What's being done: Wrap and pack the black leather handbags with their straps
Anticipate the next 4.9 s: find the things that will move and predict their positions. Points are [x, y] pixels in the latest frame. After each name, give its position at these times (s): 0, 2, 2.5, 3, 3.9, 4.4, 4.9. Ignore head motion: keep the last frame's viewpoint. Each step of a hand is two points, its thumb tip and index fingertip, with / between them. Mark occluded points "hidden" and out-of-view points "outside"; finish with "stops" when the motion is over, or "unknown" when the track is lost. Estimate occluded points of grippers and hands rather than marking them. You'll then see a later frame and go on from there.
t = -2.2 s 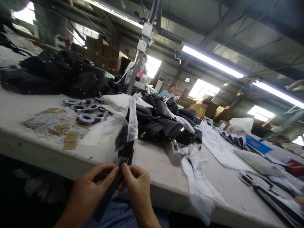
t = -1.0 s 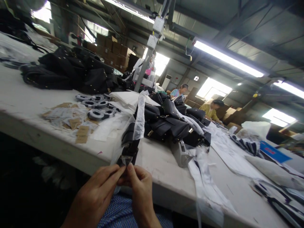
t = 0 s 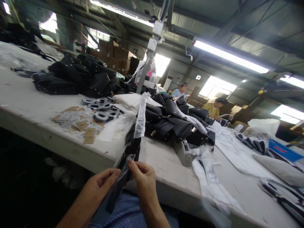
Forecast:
right hand: [130, 159]/[127, 175] [196, 146]/[195, 148] [195, 157]/[194, 160] [144, 175]/[143, 179] [132, 164]/[128, 172] [129, 167]/[126, 180] [135, 166]/[133, 170]

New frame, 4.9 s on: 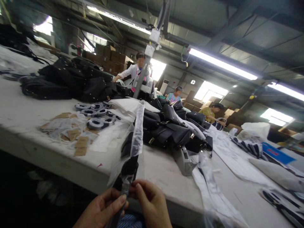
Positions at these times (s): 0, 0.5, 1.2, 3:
right hand: [133, 186]/[130, 189] [129, 188]/[130, 183] [120, 185]/[133, 175] [121, 181]/[139, 154]

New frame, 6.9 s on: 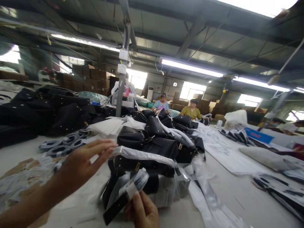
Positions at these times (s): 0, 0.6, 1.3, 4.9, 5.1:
black leather handbag with plastic-wrapped handles: hidden [144, 190] [146, 208] [141, 180] [141, 187]
small brown cardboard strip: hidden hidden hidden [94, 155] [120, 183]
left hand: [114, 156]/[119, 154] [140, 160]/[139, 161] [140, 170]/[136, 166] [96, 150]/[101, 153] [120, 176]/[118, 179]

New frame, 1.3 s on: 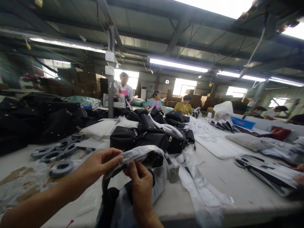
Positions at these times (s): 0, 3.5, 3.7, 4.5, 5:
black leather handbag with plastic-wrapped handles: [133, 187] [129, 167] [129, 172] [135, 182] [134, 178]
small brown cardboard strip: hidden [86, 152] [110, 171] [117, 174] [120, 170]
left hand: [125, 157]/[125, 157] [87, 147]/[92, 150] [108, 164]/[109, 169] [127, 165]/[124, 169] [128, 163]/[127, 170]
right hand: [132, 161]/[127, 160] [127, 157]/[126, 165] [126, 157]/[124, 159] [144, 162]/[139, 161] [139, 172]/[131, 166]

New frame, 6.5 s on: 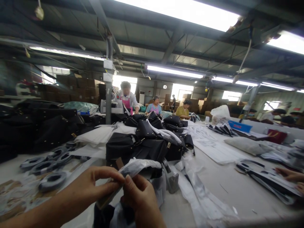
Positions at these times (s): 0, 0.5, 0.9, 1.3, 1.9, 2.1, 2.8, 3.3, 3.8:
black leather handbag with plastic-wrapped handles: [129, 198] [130, 197] [129, 202] [130, 201] [128, 193] [125, 191] [130, 197] [134, 200] [136, 200]
small brown cardboard strip: [121, 166] [122, 170] [119, 174] [118, 171] [119, 172] [120, 178] [121, 185] stops
left hand: [124, 182]/[124, 186] [126, 185]/[126, 189] [120, 175]/[116, 169] [124, 179]/[124, 178] [122, 178]/[123, 175] [121, 178]/[122, 175] [124, 183]/[120, 186] [123, 188]/[123, 182] [124, 190]/[124, 180]
right hand: [127, 176]/[121, 175] [127, 176]/[123, 177] [125, 176]/[121, 177] [125, 177]/[120, 178] [132, 175]/[125, 174] [134, 181]/[128, 176] [127, 184]/[128, 180] [125, 181]/[123, 179] [128, 181]/[125, 179]

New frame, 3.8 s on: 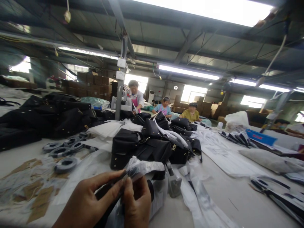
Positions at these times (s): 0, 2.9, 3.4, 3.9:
right hand: [129, 176]/[126, 174] [176, 167]/[177, 170] [182, 181]/[181, 184] [144, 191]/[140, 197]

